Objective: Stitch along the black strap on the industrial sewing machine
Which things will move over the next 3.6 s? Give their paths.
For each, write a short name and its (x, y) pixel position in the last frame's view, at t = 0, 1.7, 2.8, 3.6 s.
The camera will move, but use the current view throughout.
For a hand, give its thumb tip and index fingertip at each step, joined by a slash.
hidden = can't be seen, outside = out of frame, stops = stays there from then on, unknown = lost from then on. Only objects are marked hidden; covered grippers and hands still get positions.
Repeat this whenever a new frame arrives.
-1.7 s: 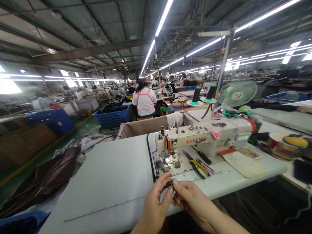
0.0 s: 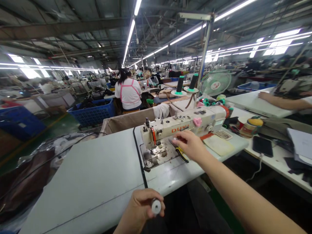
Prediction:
metal bobbin case: (156, 207) (167, 197) (153, 167) (151, 169)
silver bobbin with thread: (156, 207) (167, 197) (153, 167) (151, 169)
empty silver bobbin: (174, 140) hidden (177, 115) hidden
left hand: (151, 213)/(162, 201) (164, 196)/(169, 192) (150, 169)/(154, 163) (149, 168)/(153, 162)
right hand: (173, 140)/(173, 139) (201, 123)/(199, 129) (178, 115)/(181, 113) (178, 115)/(180, 112)

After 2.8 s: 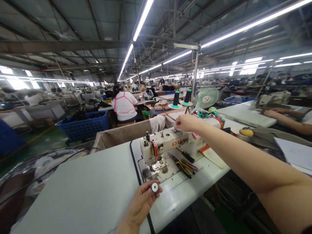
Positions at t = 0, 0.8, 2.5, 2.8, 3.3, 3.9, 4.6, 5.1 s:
metal bobbin case: (155, 188) (153, 190) (160, 189) (159, 190) (160, 195) (161, 196) (162, 199) (166, 228)
silver bobbin with thread: (155, 187) (153, 190) (160, 189) (159, 190) (160, 195) (161, 196) (162, 199) (166, 228)
left hand: (152, 190)/(156, 182) (151, 189)/(154, 181) (158, 192)/(162, 186) (157, 191)/(160, 185) (157, 195)/(161, 187) (158, 199)/(163, 188) (160, 199)/(165, 193) (162, 227)/(170, 221)
right hand: (177, 128)/(179, 126) (177, 129)/(179, 125) (174, 126)/(177, 124) (178, 129)/(180, 126) (176, 129)/(178, 126) (176, 128)/(178, 125) (183, 127)/(180, 129) (189, 156)/(187, 158)

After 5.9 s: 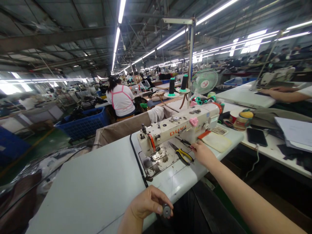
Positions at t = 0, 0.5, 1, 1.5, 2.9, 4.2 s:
metal bobbin case: (167, 212) (166, 212) (166, 211) (149, 172) (139, 181) hidden
silver bobbin with thread: (167, 212) (166, 212) (166, 211) (149, 172) (139, 180) hidden
pink-handled thread snips: (191, 148) (183, 127) (181, 124) (169, 164) (171, 203) hidden
left hand: (161, 210)/(170, 205) (160, 214)/(170, 206) (161, 211)/(170, 204) (148, 175)/(150, 168) (139, 183)/(139, 176) unknown
right hand: (192, 147)/(191, 149) (185, 126)/(187, 126) (181, 122)/(184, 124) (171, 163)/(175, 169) (177, 203)/(171, 206) unknown

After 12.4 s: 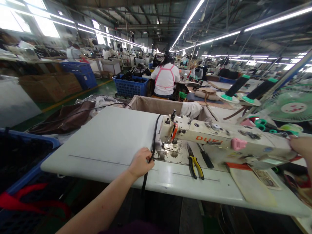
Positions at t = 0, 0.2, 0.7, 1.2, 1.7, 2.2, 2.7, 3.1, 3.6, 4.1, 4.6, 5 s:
pink-handled thread snips: hidden (302, 138) (169, 161) (163, 151) (164, 148) (162, 164) (157, 163) (157, 163) (156, 163) (156, 164) (153, 163) (152, 166)
long black strap: (152, 156) (150, 157) (135, 152) (122, 155) (123, 152) (132, 153) (138, 160) (138, 160) (139, 161) (133, 160) (132, 169) (133, 170)
left hand: (150, 160)/(148, 161) (151, 159)/(150, 161) (138, 155)/(138, 156) (128, 161)/(129, 156) (131, 157)/(131, 153) (140, 157)/(141, 154) (148, 164)/(150, 157) (149, 165)/(152, 157) (151, 167)/(153, 161) (142, 162)/(141, 158) (145, 167)/(148, 167) (146, 168)/(150, 167)

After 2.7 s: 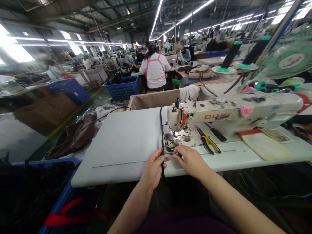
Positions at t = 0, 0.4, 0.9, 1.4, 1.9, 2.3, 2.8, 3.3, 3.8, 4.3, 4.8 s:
pink-handled thread snips: (174, 152) (175, 152) (173, 152) (174, 153) (171, 153) (171, 156) (172, 154) (173, 159) (173, 158) (173, 158) (176, 154)
long black strap: (163, 151) (164, 150) (167, 150) (155, 153) (163, 154) (164, 154) (165, 155) stops
left hand: (167, 155)/(166, 148) (168, 155)/(168, 148) (171, 156)/(170, 151) (160, 154)/(157, 152) (166, 157)/(168, 157) (167, 158)/(169, 157) (167, 160)/(168, 152) stops
right hand: (174, 154)/(174, 154) (175, 153)/(174, 153) (174, 152)/(174, 151) (174, 153)/(175, 155) (171, 155)/(172, 156) (171, 156)/(172, 158) (172, 156)/(174, 160) (174, 158)/(175, 161) stops

